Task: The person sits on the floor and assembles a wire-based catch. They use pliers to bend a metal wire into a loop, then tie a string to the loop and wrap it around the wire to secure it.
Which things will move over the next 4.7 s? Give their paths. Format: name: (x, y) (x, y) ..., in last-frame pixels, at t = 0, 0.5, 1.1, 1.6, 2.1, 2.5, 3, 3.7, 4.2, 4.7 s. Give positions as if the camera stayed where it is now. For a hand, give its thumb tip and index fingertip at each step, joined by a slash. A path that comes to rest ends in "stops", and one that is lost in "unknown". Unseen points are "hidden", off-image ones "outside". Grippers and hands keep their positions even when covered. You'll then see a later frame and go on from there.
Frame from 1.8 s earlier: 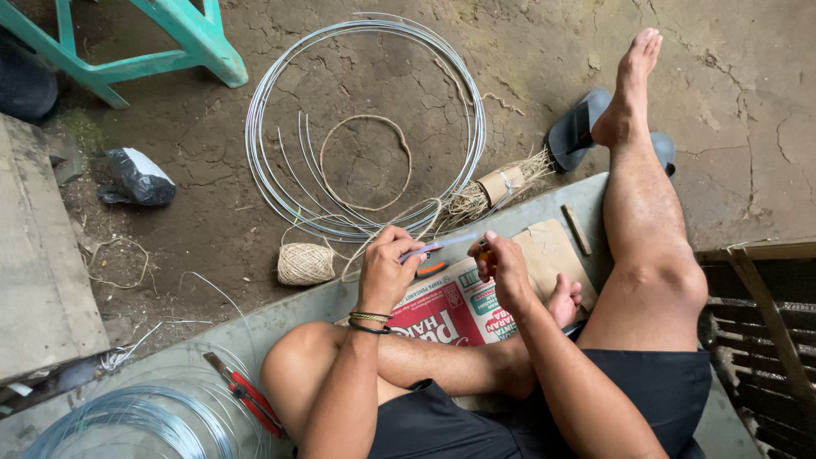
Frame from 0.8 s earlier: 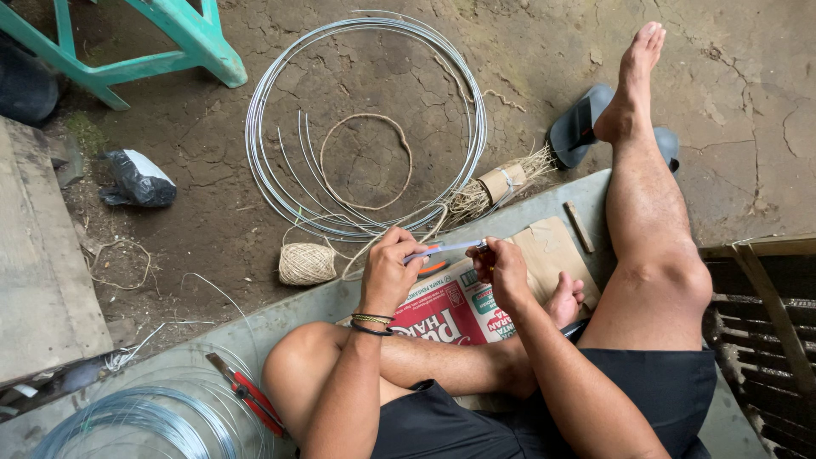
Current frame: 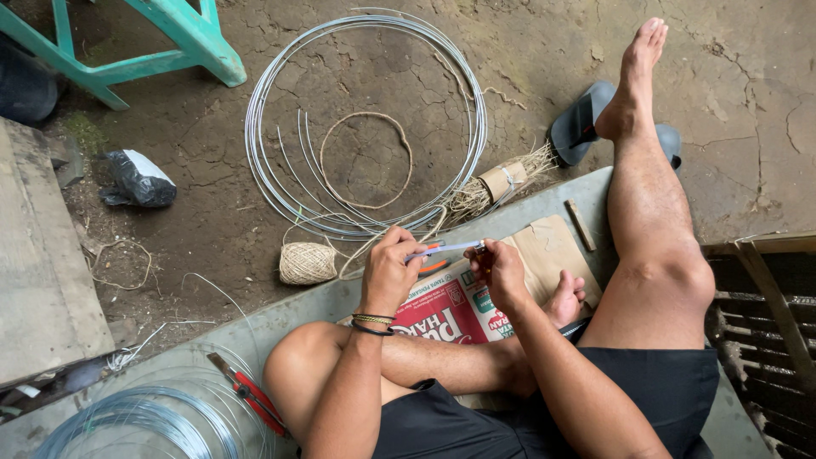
translucent glue stick: (445, 249) (445, 250) (443, 250) (442, 251) (441, 250) (441, 250) (441, 250) (425, 234) (447, 229) (543, 225)
orange lighter: (482, 259) (481, 260) (477, 261) (476, 262) (475, 262) (475, 262) (475, 262) (490, 267) (490, 272) (491, 279)
twine-wrapped wire ring: (398, 238) (397, 239) (395, 237) (395, 238) (394, 237) (394, 238) (394, 237) (401, 229) (418, 220) (398, 212)
left hand: (422, 255)/(424, 247) (423, 255)/(424, 247) (420, 253)/(424, 245) (420, 254)/(424, 247) (418, 253)/(422, 248) (419, 255)/(423, 248) (420, 253)/(424, 248) (408, 244)/(406, 234) (421, 240)/(423, 233) (395, 229)/(408, 217)
right hand: (491, 240)/(470, 255) (489, 242)/(469, 258) (485, 246)/(468, 261) (483, 248)/(465, 262) (483, 248)/(464, 261) (483, 247)/(464, 262) (483, 247)/(464, 262) (488, 262)/(498, 253) (449, 252)/(434, 234) (520, 214)/(526, 199)

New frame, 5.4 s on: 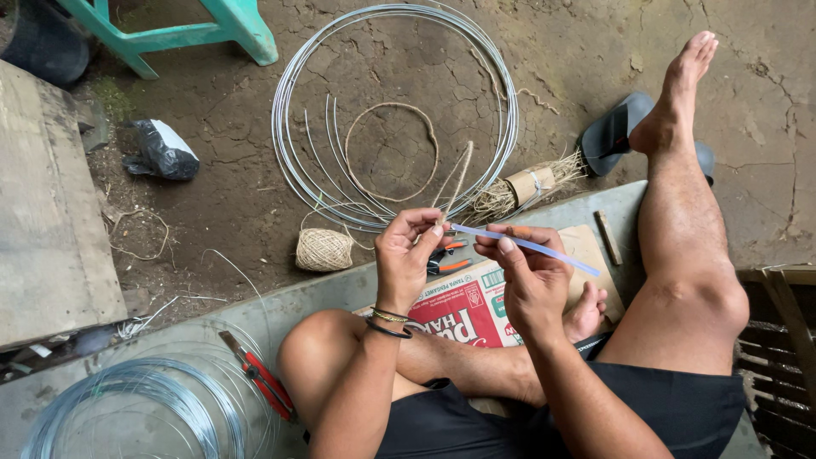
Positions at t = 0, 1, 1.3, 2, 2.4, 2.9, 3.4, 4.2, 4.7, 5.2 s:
translucent glue stick: (525, 245) (533, 245) (523, 240) (515, 238) (522, 236) (518, 240) (519, 240) (626, 183) (643, 183) (661, 199)
twine-wrapped wire ring: (445, 204) (449, 203) (452, 206) (455, 208) (454, 206) (456, 208) (456, 210) (488, 217) (529, 237) (528, 246)
left hand: (438, 225)/(439, 214) (429, 231)/(425, 224) (429, 233)/(426, 226) (432, 235)/(429, 228) (432, 234)/(429, 227) (434, 235)/(431, 228) (437, 237)/(434, 231) (430, 239)/(429, 230) (438, 248)/(437, 241) (443, 250)/(442, 241)
right hand: (508, 242)/(511, 231) (515, 243)/(518, 232) (506, 238)/(508, 229) (501, 237)/(503, 228) (510, 236)/(511, 227) (506, 239)/(507, 229) (505, 238)/(508, 230) (612, 172)/(607, 158) (606, 181)/(619, 172) (611, 183)/(639, 174)

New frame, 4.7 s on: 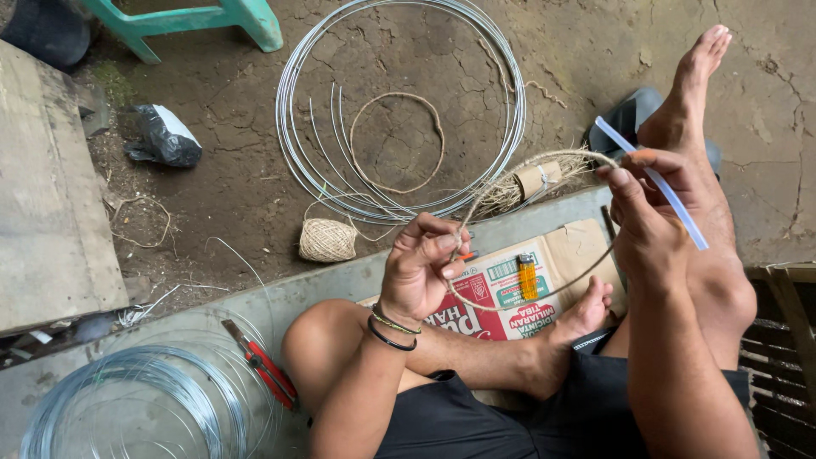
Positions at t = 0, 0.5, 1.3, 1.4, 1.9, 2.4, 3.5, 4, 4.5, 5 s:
translucent glue stick: (655, 179) (674, 195) (679, 255) (672, 266) (654, 293) (688, 270) (695, 276) (684, 275) (684, 262) (678, 266)
twine-wrapped wire ring: (538, 231) (538, 240) (526, 255) (523, 260) (512, 270) (535, 284) (539, 265) stops
left hand: (446, 240)/(444, 234) (451, 243)/(451, 234) (448, 228)/(437, 213) (443, 226)/(435, 215) (428, 217)/(412, 219) (445, 255)/(447, 258) (450, 226)/(447, 215) (451, 228)/(434, 215) (438, 226)/(462, 236) (444, 228)/(452, 225)
right hand: (617, 175)/(631, 167) (624, 178)/(653, 169) (625, 244)/(650, 235) (619, 259)/(642, 250) (599, 287)/(622, 275) (637, 263)/(650, 253) (651, 263)/(669, 254) (643, 262)/(662, 248) (638, 248)/(664, 237) (633, 253)/(658, 245)

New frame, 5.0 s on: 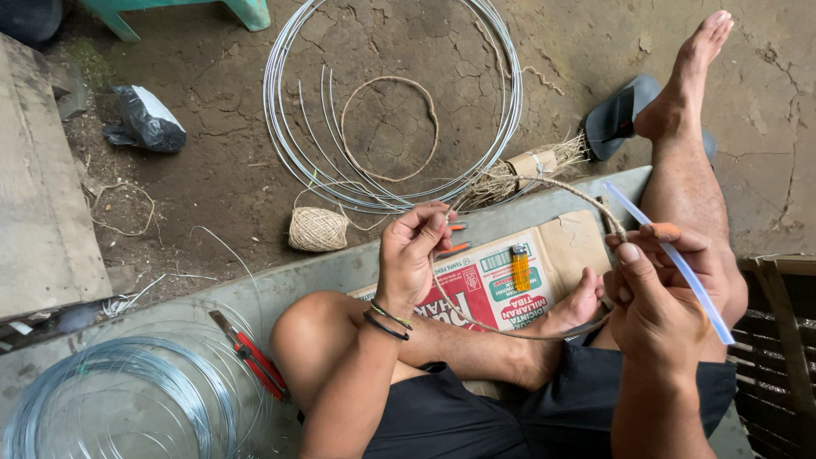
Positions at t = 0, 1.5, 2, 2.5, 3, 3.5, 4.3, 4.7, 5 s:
translucent glue stick: (675, 258) (615, 270) (574, 282) (588, 257) (584, 249) (546, 223) (628, 232) (576, 238) hidden
twine-wrapped wire ring: (529, 256) (382, 237) (392, 232) (405, 234) (401, 234) (414, 236) (486, 247) (469, 194) (470, 188)
left hand: (438, 218)/(447, 215) (470, 241)/(480, 236) (473, 253)/(487, 250) (478, 265)/(494, 265) (472, 263)/(487, 262) (483, 272)/(500, 276) (444, 217)/(448, 211) (383, 193)/(387, 188) (387, 194)/(388, 190)
right hand: (629, 244)/(654, 236) (578, 255)/(584, 241) (527, 258)/(550, 251) (534, 244)/(553, 237) (544, 246)/(559, 237) (522, 224)/(516, 225) (594, 223)/(601, 218) (594, 218)/(586, 206) (574, 230)/(567, 214)

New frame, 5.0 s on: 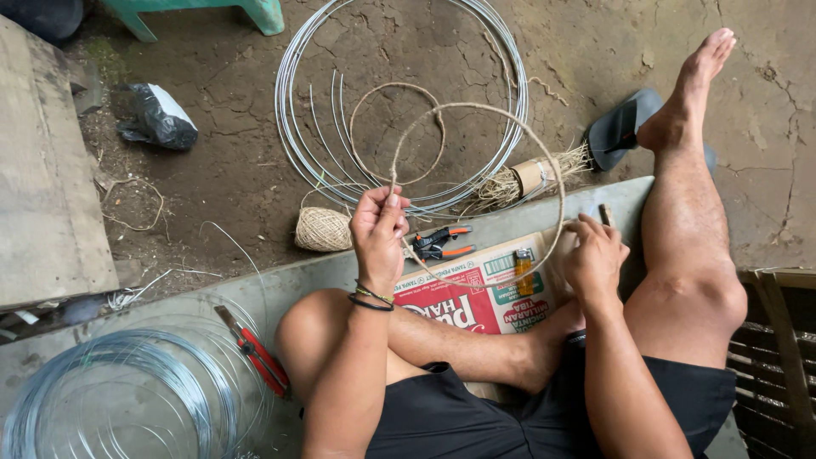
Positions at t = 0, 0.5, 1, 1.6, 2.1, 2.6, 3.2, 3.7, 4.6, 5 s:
twine-wrapped wire ring: (477, 195) (506, 212) (495, 216) (500, 229) (518, 262) (539, 247) (539, 248) (511, 294) (487, 216) (484, 216)
left hand: (395, 198)/(396, 194) (432, 209)/(421, 188) (428, 201)/(414, 179) (420, 215)/(431, 182) (470, 262)/(479, 247) (463, 239)/(458, 214) (447, 235)/(454, 210) (458, 233)/(466, 211) (397, 198)/(421, 202) (395, 197)/(417, 202)
right hand: (576, 240)/(570, 224) (578, 232)/(581, 212) (565, 244)/(571, 224) (571, 257)/(577, 238) (579, 278)/(580, 249) (630, 236)/(624, 221) (638, 236)/(627, 225) (581, 237)/(561, 230) (578, 233)/(565, 221) (579, 229)/(560, 219)

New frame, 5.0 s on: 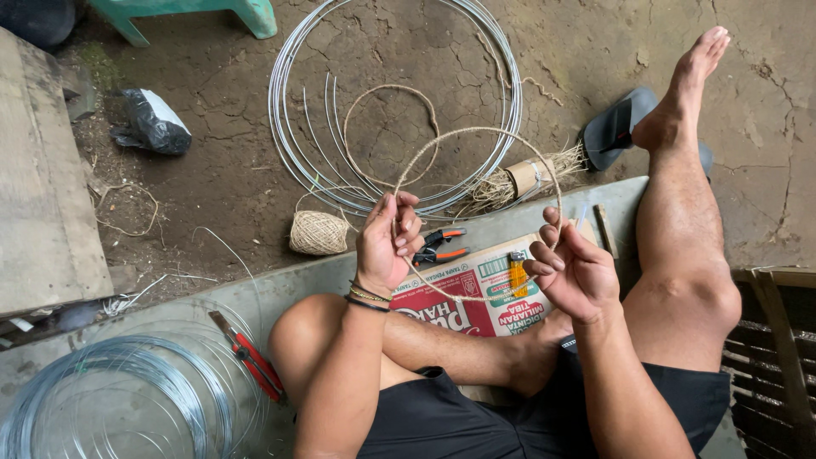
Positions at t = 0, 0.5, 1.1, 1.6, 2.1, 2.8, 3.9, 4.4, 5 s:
twine-wrapped wire ring: (477, 214) (483, 218) (477, 219) (476, 218) (487, 242) (492, 273) (487, 280) (453, 224) (445, 159)
left hand: (387, 197)/(410, 202) (403, 203)/(417, 202) (399, 201)/(410, 201) (398, 206)/(409, 201) (412, 219)/(426, 216) (436, 224)/(451, 211) (447, 217)/(448, 227) (368, 188)/(394, 196) (321, 186)/(327, 179)
right hand: (572, 227)/(553, 216) (562, 226)/(546, 212) (559, 223)/(545, 203) (568, 214)/(549, 195) (552, 211)/(546, 187) (543, 212)/(535, 200) (538, 220)/(530, 211) (522, 242)/(517, 223) (507, 191)/(502, 176)

